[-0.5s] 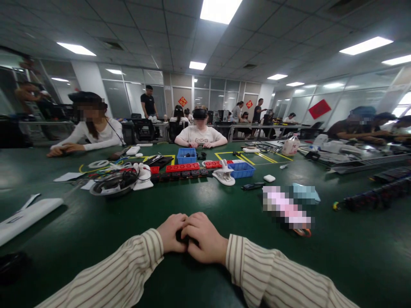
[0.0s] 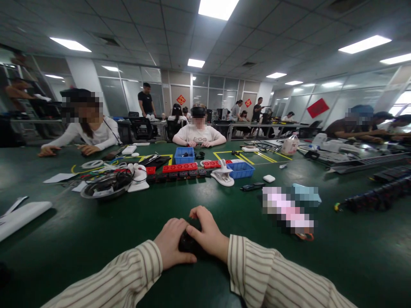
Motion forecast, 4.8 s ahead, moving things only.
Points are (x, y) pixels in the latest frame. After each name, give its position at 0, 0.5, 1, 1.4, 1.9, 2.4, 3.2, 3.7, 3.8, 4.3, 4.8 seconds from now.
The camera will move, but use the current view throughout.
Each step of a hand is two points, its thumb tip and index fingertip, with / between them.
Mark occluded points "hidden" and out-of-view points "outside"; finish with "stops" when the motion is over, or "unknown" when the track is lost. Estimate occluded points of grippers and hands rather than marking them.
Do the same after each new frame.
black round plastic fitting: (188, 240) (182, 244) (186, 239) (179, 244) (187, 239) (180, 249) (184, 243) (186, 240) (185, 241) (180, 245) (184, 240)
left hand: (195, 260)/(190, 234) (186, 254)/(191, 239) (190, 258)/(191, 231) (185, 258)/(190, 241) (191, 262)/(193, 231) (184, 257)/(194, 237) (186, 253)/(194, 235) (188, 258)/(193, 232) (188, 255)/(192, 233) (184, 253)/(192, 239) (186, 251)/(189, 233)
right hand: (184, 229)/(190, 221) (186, 248)/(178, 247) (175, 248)/(184, 231) (183, 261)/(177, 257) (175, 251)/(185, 232) (182, 261)/(174, 252) (180, 250)/(182, 239) (176, 255)/(181, 230) (175, 253)/(184, 232) (184, 258)/(178, 254) (177, 248)/(184, 233)

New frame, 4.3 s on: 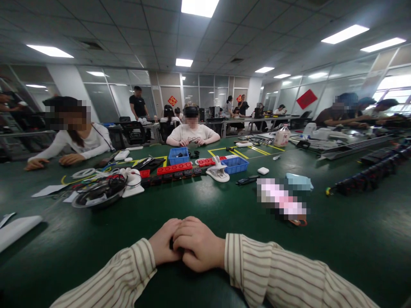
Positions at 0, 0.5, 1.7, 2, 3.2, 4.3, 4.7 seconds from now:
black round plastic fitting: (177, 244) (182, 238) (178, 246) (183, 239) (181, 240) (175, 222) (171, 220)
right hand: (182, 255)/(175, 252) (175, 246)/(181, 232) (179, 256)/(173, 251) (170, 250)/(181, 232) (181, 245)/(175, 235) (172, 225)/(173, 221) (165, 218)/(175, 213)

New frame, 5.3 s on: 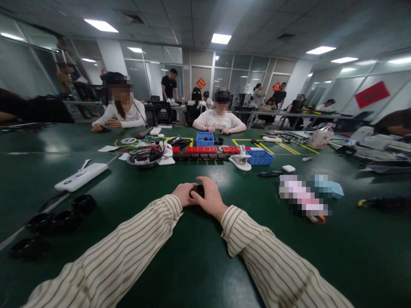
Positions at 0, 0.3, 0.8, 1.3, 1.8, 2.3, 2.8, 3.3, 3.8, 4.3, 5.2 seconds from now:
right hand: (194, 192)/(197, 180) (196, 189)/(201, 187) (196, 192)/(199, 181) (197, 194)/(198, 190) (194, 191)/(202, 186) (198, 194)/(194, 191) (195, 191)/(199, 186) (199, 198)/(193, 195) (194, 194)/(196, 190) stops

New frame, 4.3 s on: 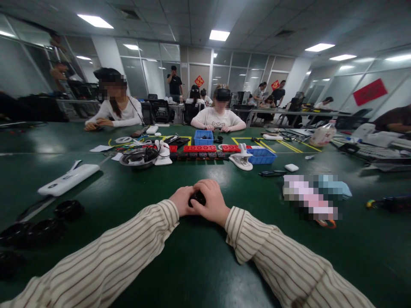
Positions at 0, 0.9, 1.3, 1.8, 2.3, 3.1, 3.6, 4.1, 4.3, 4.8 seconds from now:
right hand: (192, 201)/(193, 192) (194, 200)/(192, 194) (194, 199)/(196, 197) (195, 202)/(192, 197) (193, 200)/(196, 198) (191, 199)/(198, 195) (195, 206)/(191, 202) (193, 201)/(196, 198) (195, 205)/(193, 203) (189, 201)/(198, 194)

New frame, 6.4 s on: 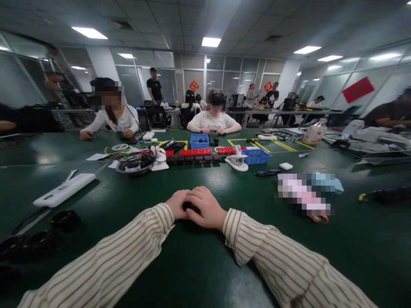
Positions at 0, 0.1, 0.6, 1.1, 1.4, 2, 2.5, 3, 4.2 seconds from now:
right hand: (187, 211)/(185, 205) (186, 208)/(189, 197) (191, 207)/(190, 203) (187, 210)/(188, 198) (187, 205)/(192, 200) (192, 211)/(188, 207) (187, 206)/(191, 202) (188, 209)/(187, 198) (184, 204)/(196, 199)

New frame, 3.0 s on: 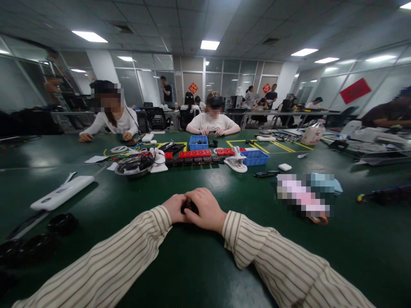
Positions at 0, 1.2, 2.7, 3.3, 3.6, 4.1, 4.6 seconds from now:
left hand: (192, 218)/(194, 205) (198, 221)/(195, 205) (189, 217)/(188, 212) (193, 218)/(191, 208) (189, 218)/(187, 210) (194, 218)/(192, 207) (187, 218)/(188, 211)
right hand: (186, 211)/(185, 200) (183, 206)/(195, 201) (191, 215)/(187, 213) (186, 208)/(190, 203) (191, 214)/(186, 211) (183, 208)/(191, 201) (187, 214)/(185, 209)

